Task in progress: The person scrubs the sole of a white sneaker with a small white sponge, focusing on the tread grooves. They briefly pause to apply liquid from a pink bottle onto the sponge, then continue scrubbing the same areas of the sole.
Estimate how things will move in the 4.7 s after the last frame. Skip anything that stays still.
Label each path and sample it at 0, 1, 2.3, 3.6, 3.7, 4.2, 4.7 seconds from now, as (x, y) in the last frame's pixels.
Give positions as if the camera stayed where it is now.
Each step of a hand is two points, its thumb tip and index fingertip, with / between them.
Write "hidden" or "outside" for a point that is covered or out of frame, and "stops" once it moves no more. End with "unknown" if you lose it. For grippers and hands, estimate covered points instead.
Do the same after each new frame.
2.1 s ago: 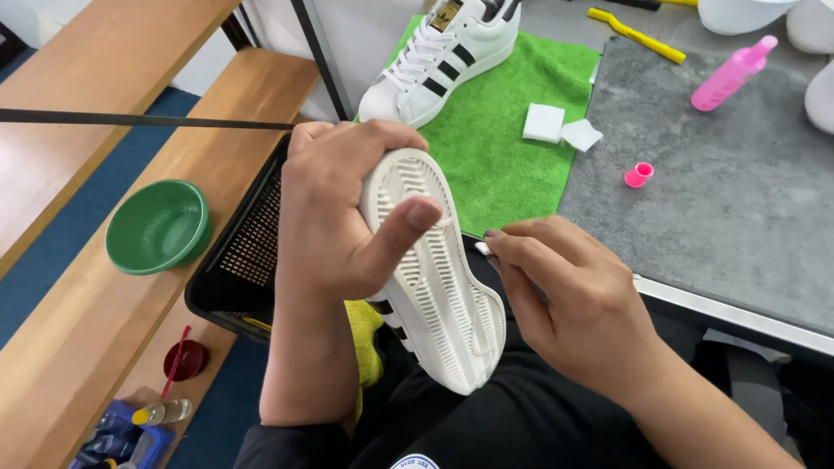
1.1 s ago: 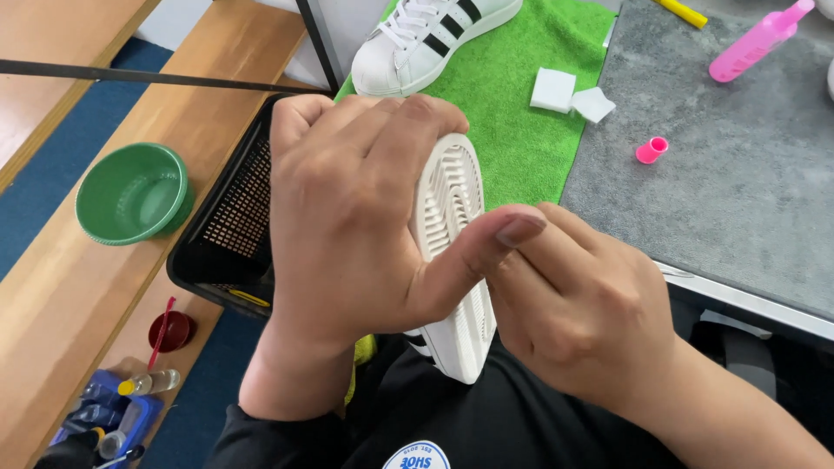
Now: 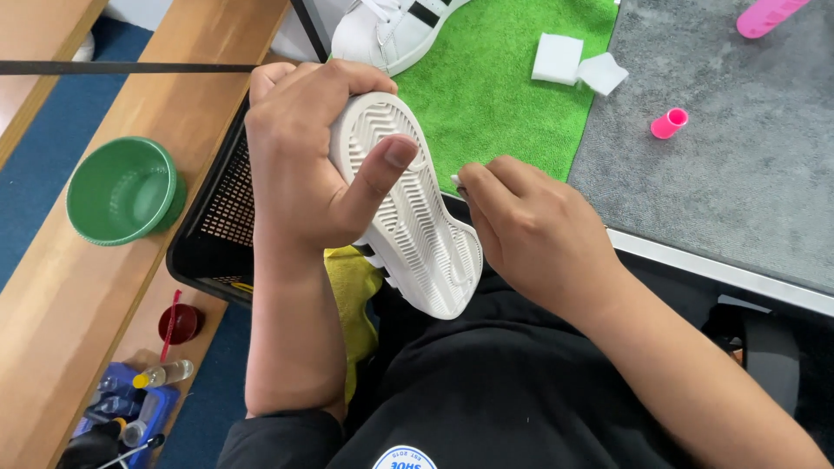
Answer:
white sneaker with black stripes: (410, 208) (432, 219) (418, 216) (408, 212) (406, 210) (409, 204) (407, 203)
small white sponge piece on a swab: (456, 181) hidden hidden hidden hidden (458, 205) hidden
left hand: (407, 145)/(391, 101) (455, 136)/(422, 111) (419, 123)/(405, 111) (406, 128)/(395, 111) (409, 117)/(394, 109) (374, 122)/(391, 103) (365, 133)/(391, 104)
right hand: (471, 192)/(473, 191) (482, 216)/(478, 205) (471, 208)/(468, 211) (454, 233)/(451, 237) (452, 255)/(447, 251) (474, 205)/(466, 210) (449, 224)/(460, 236)

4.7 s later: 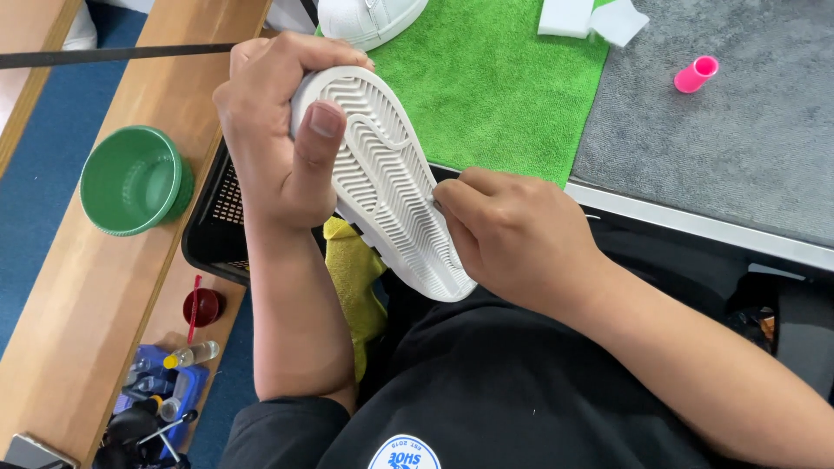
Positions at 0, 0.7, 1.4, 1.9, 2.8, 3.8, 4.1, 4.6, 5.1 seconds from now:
white sneaker with black stripes: (388, 185) (393, 186) (383, 187) (359, 203) (389, 196) (412, 185) (407, 184) (420, 176) (412, 179)
small white sponge piece on a swab: hidden hidden (411, 189) (582, 169) (500, 230) (467, 229) (452, 227) (471, 213) (489, 200)
left hand: (326, 110)/(368, 74) (379, 85)/(380, 75) (350, 95)/(369, 72) (225, 103)/(310, 80) (297, 77)/(372, 70) (382, 41)/(338, 101) (371, 50)/(333, 99) (382, 50)/(340, 101) (338, 48)/(302, 112)
right hand: (447, 203)/(459, 215) (454, 233)/(452, 235) (441, 193)/(444, 209) (583, 166)/(577, 143) (506, 238)/(503, 230) (484, 221)/(482, 223) (461, 225)/(465, 222) (475, 215)/(470, 221) (498, 195)/(497, 197)

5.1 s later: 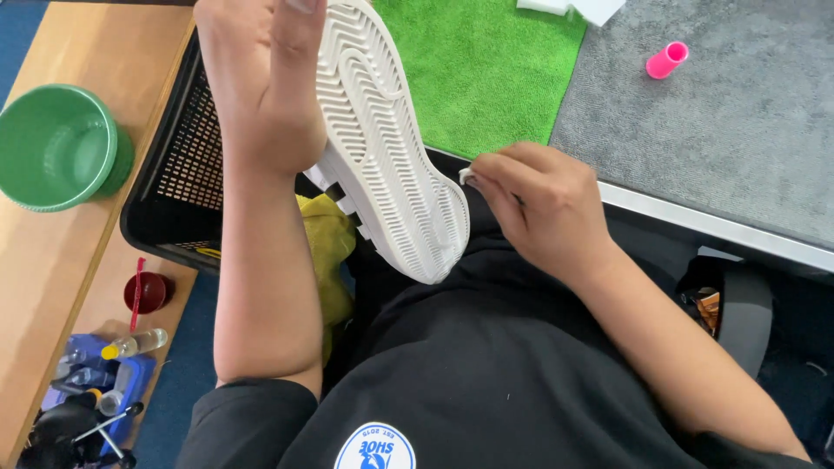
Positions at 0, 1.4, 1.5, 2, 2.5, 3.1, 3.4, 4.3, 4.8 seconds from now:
white sneaker with black stripes: (387, 146) (398, 140) (398, 143) (403, 143) (396, 145) (409, 146) (407, 147) (402, 155) (398, 151)
small white sponge piece on a swab: (465, 176) (452, 169) (444, 168) (434, 162) (433, 154) (447, 146) hidden hidden (445, 113)
left hand: outside/(260, 59) outside/(282, 61) outside/(327, 49) outside/(294, 64) outside/(373, 21) outside/(391, 7) outside/(397, 11) outside/(391, 21) outside/(383, 14)
right hand: (475, 171)/(474, 173) (465, 170)/(464, 172) (458, 169)/(458, 172) (470, 157)/(464, 180) (461, 149)/(458, 168) (465, 146)/(461, 154) (460, 147)/(450, 163) (455, 135)/(453, 152) (463, 108)/(465, 120)

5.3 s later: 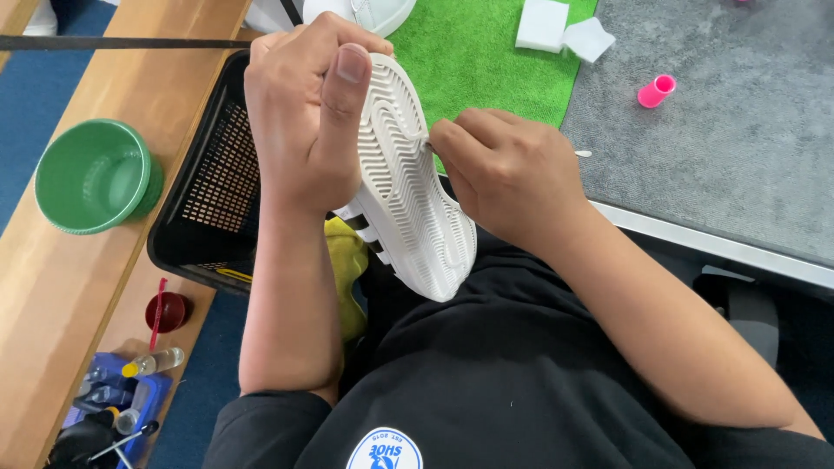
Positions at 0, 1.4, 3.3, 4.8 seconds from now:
white sneaker with black stripes: (407, 180) (383, 164) (371, 169) (405, 178)
small white sponge piece on a swab: (425, 143) (493, 220) (517, 223) (449, 208)
left hand: (351, 50)/(391, 67) (282, 30)/(338, 61) (266, 42)/(281, 61) (339, 79)/(384, 78)
right hand: (448, 135)/(452, 151) (487, 226)/(501, 224) (521, 224)/(522, 228) (464, 217)/(465, 219)

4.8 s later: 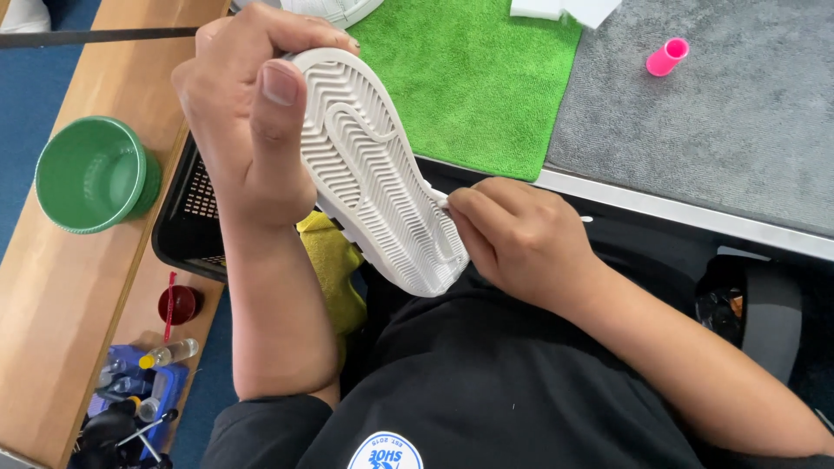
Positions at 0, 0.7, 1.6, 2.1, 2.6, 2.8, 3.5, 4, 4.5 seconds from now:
white sneaker with black stripes: (378, 176) (391, 168) (352, 185) (348, 190) (349, 192) (354, 194) (380, 213) (389, 209) (391, 209)
small white sponge piece on a swab: (440, 199) hidden (518, 204) (498, 197) (498, 196) (505, 195) (431, 175) (425, 173) (431, 163)
left hand: (281, 71)/(353, 62) (321, 59)/(371, 60) (191, 81)/(311, 56) (186, 79)/(317, 58) (185, 77)/(319, 57) (201, 78)/(333, 55) (306, 125)/(392, 74) (350, 125)/(404, 77) (360, 112)/(406, 73)
right hand: (456, 208)/(458, 210) (471, 189)/(469, 207) (489, 200)/(497, 204) (501, 198)/(493, 192) (503, 202)/(486, 191) (502, 194)/(488, 193) (448, 175)/(445, 178) (443, 179)/(437, 171) (450, 166)/(445, 165)

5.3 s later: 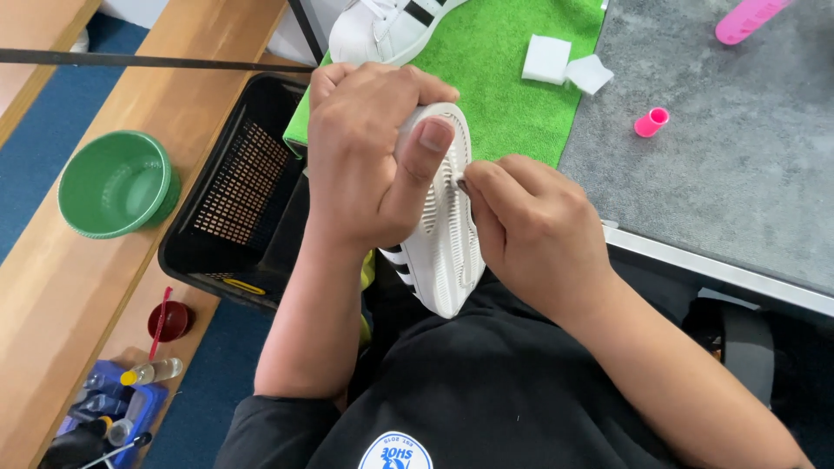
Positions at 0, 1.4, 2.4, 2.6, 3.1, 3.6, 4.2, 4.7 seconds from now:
white sneaker with black stripes: (438, 212) (440, 214) (440, 219) (432, 216) (447, 224) (445, 219) (440, 225) (457, 218)
small white sponge piece on a swab: (460, 181) (494, 184) hidden hidden (503, 155) hidden hidden (494, 165)
left hand: (438, 123)/(453, 107) (411, 132)/(448, 110) (449, 139)/(460, 112) (440, 143)/(454, 109) (448, 135)/(475, 116) (441, 136)/(465, 112) (452, 125)/(465, 116) (466, 121)/(490, 109)
right hand: (475, 180)/(474, 187) (464, 204)/(495, 185) (472, 158)/(468, 167) (462, 160)/(456, 159) (517, 155)/(521, 172) (476, 159)/(491, 184) (492, 178)/(475, 183) (506, 168)/(502, 169)

